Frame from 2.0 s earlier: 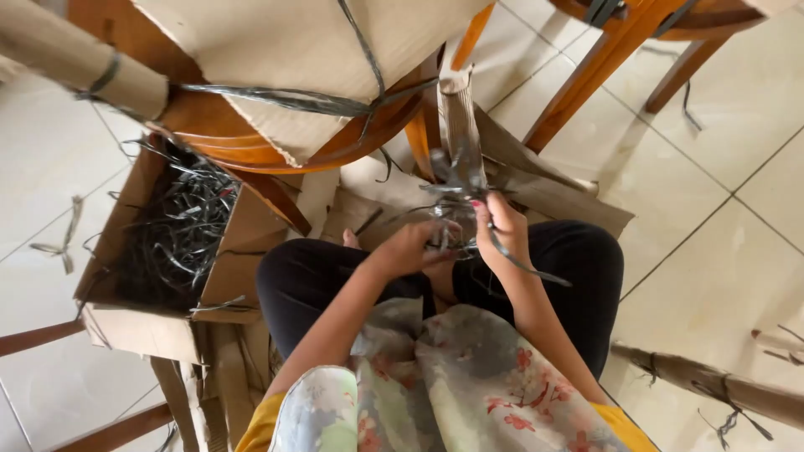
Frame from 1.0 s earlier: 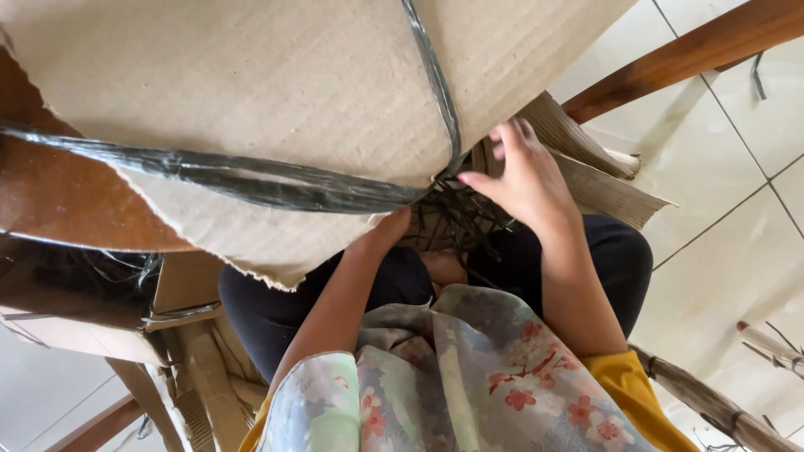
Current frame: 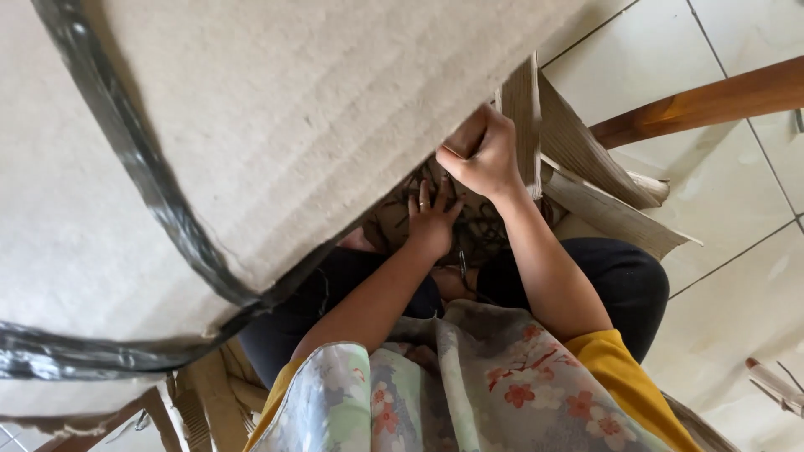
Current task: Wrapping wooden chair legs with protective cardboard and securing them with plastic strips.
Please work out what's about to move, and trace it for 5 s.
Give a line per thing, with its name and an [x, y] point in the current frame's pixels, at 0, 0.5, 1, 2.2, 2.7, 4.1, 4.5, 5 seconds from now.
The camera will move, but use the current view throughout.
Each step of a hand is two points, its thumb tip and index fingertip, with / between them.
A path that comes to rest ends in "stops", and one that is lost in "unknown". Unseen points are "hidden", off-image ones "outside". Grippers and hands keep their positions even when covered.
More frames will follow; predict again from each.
corrugated cardboard strip: [520, 123] [511, 179] [514, 177] [540, 277] [494, 210] [468, 165] stops
wide dark plastic strip: hidden hidden hidden hidden hidden [439, 205] [487, 196] [494, 206]
left hand: [443, 234]/[463, 196] [445, 237]/[456, 207] [433, 245]/[436, 233] [491, 246]/[504, 231] [449, 204]/[443, 185] [420, 195]/[423, 180] [449, 207]/[448, 209] [422, 199]/[420, 209]
right hand: [444, 143]/[462, 134] [440, 154]/[450, 147] [454, 169]/[465, 147] [602, 255]/[595, 237] [585, 188]/[564, 181] [448, 210]/[452, 207] [516, 193]/[510, 201] [567, 231]/[563, 232]

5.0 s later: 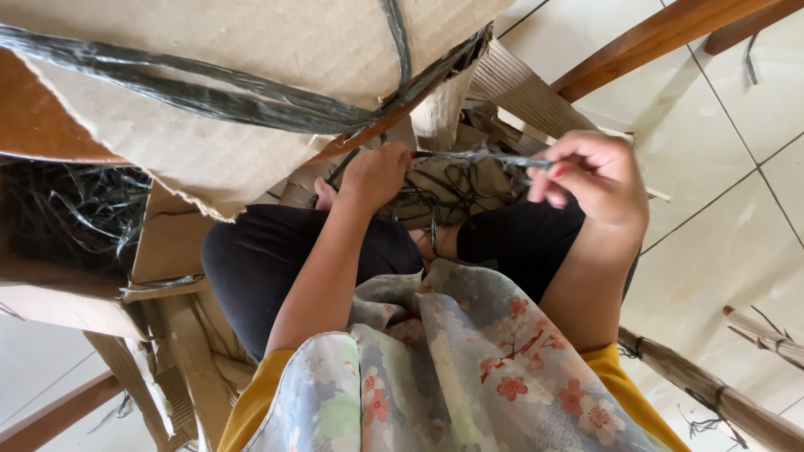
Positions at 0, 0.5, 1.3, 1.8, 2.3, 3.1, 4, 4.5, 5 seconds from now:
corrugated cardboard strip: [440, 110] [440, 110] [415, 69] [399, 110] [405, 117] hidden hidden hidden hidden
wide dark plastic strip: [475, 156] [595, 39] [446, 74] [442, 55] [350, 130] [410, 84] [420, 105] [408, 116] [413, 97]
left hand: [404, 158]/[402, 169] [379, 163]/[384, 160] [388, 89]/[392, 84] [370, 74]/[361, 74] [378, 95]/[363, 111] [397, 94]/[410, 71] [401, 137]/[417, 93] [385, 113]/[402, 93] [392, 120]/[398, 105]
right hand: [545, 165]/[542, 170] [613, 88]/[609, 98] [402, 74]/[409, 16] [375, 75]/[380, 46] [375, 76]/[411, 23] [415, 115]/[417, 111] [422, 116]/[425, 124] [420, 99]/[413, 104] [427, 101]/[428, 78]

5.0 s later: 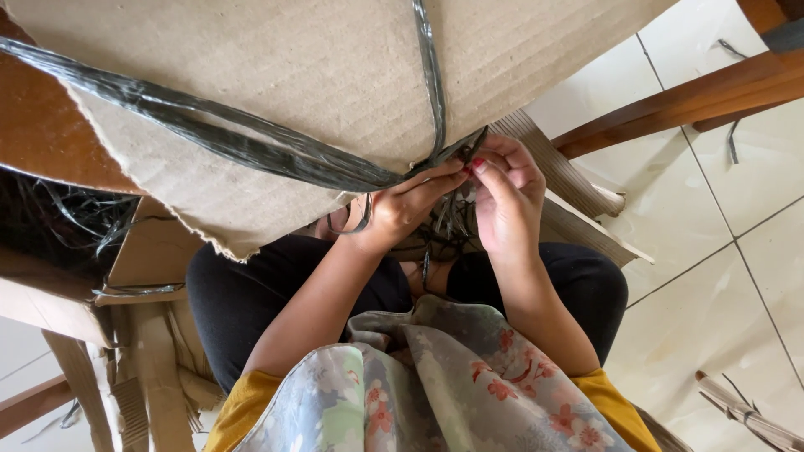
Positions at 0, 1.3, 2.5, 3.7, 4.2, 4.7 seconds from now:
wide dark plastic strip: [467, 157] [465, 164] [459, 187] [451, 156] [461, 154] [456, 188]
left hand: [446, 176]/[458, 165] [430, 192]/[439, 175] [432, 164]/[422, 155] [448, 163]/[420, 135] [436, 156]/[443, 132] [463, 175]/[470, 143]
right hand: [477, 161]/[480, 141] [470, 166]/[480, 161] [461, 193]/[469, 205] [457, 141]/[470, 159] [472, 156]/[484, 172] [443, 200]/[454, 202]

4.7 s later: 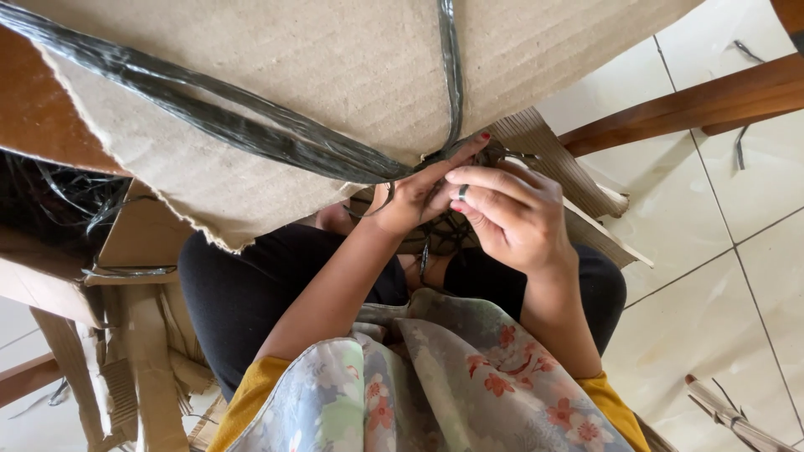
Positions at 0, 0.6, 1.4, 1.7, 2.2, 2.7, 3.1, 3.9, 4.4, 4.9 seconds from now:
wide dark plastic strip: [465, 186] [479, 158] [483, 168] [468, 164] [438, 203] [405, 157] [390, 158] [399, 160] [406, 157] [410, 151]
left hand: [471, 172]/[480, 140] [452, 159]/[472, 147] [443, 167]/[448, 154] [446, 161]/[448, 145] [456, 158]/[464, 138] [435, 150]/[439, 141] [424, 151]/[423, 143] [437, 163]/[398, 153] [434, 150]/[423, 158] [418, 158]/[410, 152]
right hand: [453, 198]/[463, 201] [471, 158]/[481, 139] [490, 160]/[493, 158] [477, 169]/[476, 169] [453, 181]/[439, 172] [438, 156]/[445, 150] [431, 148]/[439, 143] [445, 145]/[441, 152] [439, 150]/[441, 154] [447, 141]/[449, 146]

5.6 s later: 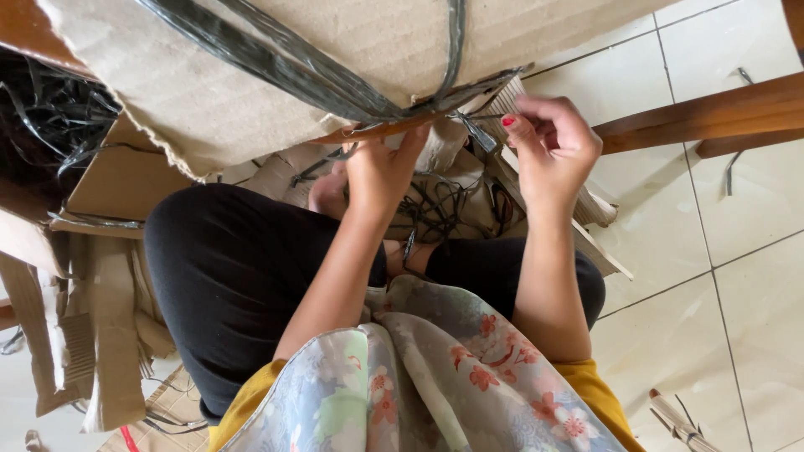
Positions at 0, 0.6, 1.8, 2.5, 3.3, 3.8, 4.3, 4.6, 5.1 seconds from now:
corrugated cardboard strip: [440, 144] [443, 126] [435, 119] [459, 119] stops
wide dark plastic strip: [470, 123] [492, 105] stops
thin dark plastic strip: hidden hidden hidden [448, 173] [489, 150] [471, 155] [426, 159] [447, 166] [448, 162]
left hand: [432, 123]/[405, 119] [395, 189]/[389, 168] [419, 181]/[418, 182] [410, 192]/[410, 182] [362, 120]/[349, 86] [380, 100]/[399, 119] [411, 149]/[414, 151] [443, 158]/[434, 156] [450, 154]/[441, 153]
right hand: [498, 112]/[519, 94] [417, 150]/[449, 124] [394, 132]/[426, 122] [486, 165]/[483, 164] [471, 84]/[476, 98] [456, 104]/[466, 108] [462, 139]/[458, 133] [453, 164]/[456, 161] [444, 167]/[451, 164]

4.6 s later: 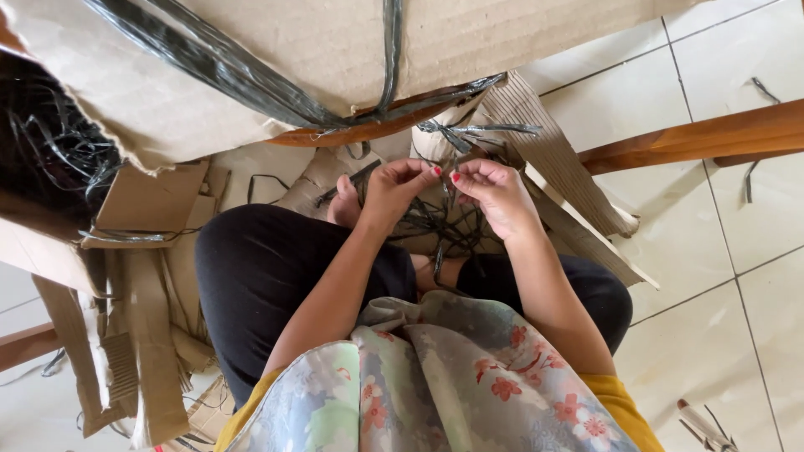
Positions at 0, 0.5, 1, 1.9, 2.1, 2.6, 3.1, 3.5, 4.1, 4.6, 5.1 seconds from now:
thin dark plastic strip: [446, 180] [446, 176] [440, 167] [445, 171] [442, 174] [444, 162] [456, 159] [447, 167] [442, 162] [446, 158] [446, 174]
left hand: [442, 172]/[434, 170] [447, 167]/[439, 167] [434, 164]/[436, 174] [433, 168]/[437, 159] [433, 170]/[436, 169] [427, 172]/[425, 174] [431, 164]/[430, 167] [427, 159]/[428, 162] [428, 164]/[424, 166] [430, 166]/[437, 166] [439, 167]/[441, 169]
right hand: [451, 177]/[455, 174] [442, 180]/[449, 177] [443, 169]/[449, 168] [445, 175]/[457, 170] [443, 180]/[455, 171] [464, 160]/[466, 163] [472, 162]/[472, 160] [458, 176]/[453, 186] [465, 149]/[451, 159] [458, 160]/[455, 168] [445, 185]/[448, 199]

